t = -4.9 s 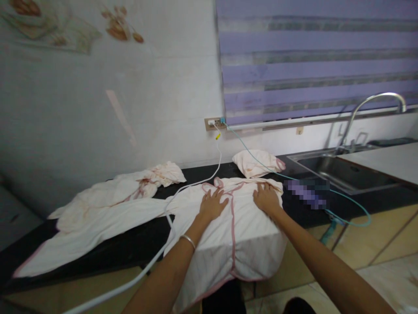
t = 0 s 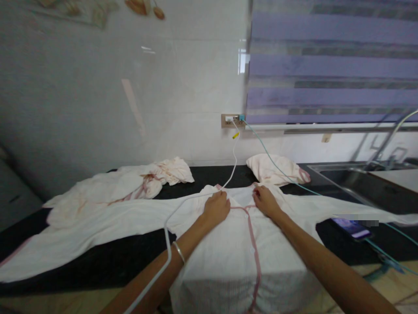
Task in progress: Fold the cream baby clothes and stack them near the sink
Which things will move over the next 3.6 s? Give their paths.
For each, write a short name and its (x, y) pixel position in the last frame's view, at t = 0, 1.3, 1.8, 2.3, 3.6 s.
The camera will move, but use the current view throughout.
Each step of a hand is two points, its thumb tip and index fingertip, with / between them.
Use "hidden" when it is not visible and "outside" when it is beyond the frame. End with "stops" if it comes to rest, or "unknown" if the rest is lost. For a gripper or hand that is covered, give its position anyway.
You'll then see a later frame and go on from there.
left hand: (227, 200)/(228, 197) (229, 202)/(225, 206) (235, 213)/(240, 205) (237, 214)/(242, 204) (243, 204)/(245, 197)
right hand: (256, 193)/(253, 189) (256, 199)/(253, 195) (256, 199)/(253, 199) (255, 200)/(250, 197) (299, 193)/(293, 189)

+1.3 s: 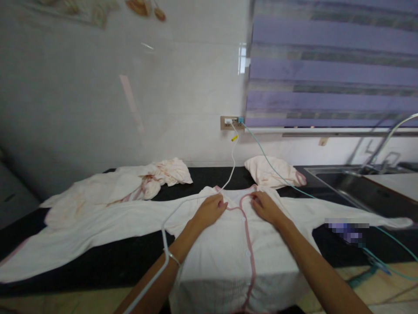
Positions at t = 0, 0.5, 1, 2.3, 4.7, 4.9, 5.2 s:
cream baby garment with pink trim: (243, 242) (244, 241) (242, 239) (242, 236) (242, 232) stops
left hand: (227, 204)/(223, 209) (233, 215)/(237, 207) (235, 216)/(240, 206) (240, 207)/(243, 199) stops
right hand: (253, 202)/(250, 198) (253, 201)/(250, 201) (253, 202)/(248, 199) (295, 196)/(289, 192) unknown

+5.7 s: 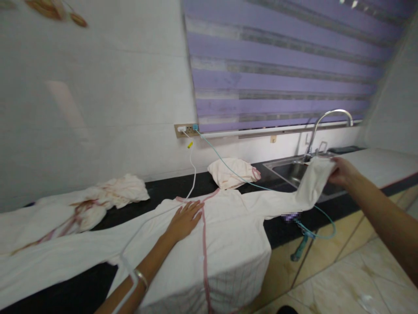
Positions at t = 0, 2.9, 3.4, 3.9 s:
cream baby garment with pink trim: (204, 242) (203, 251) (209, 246) (207, 247)

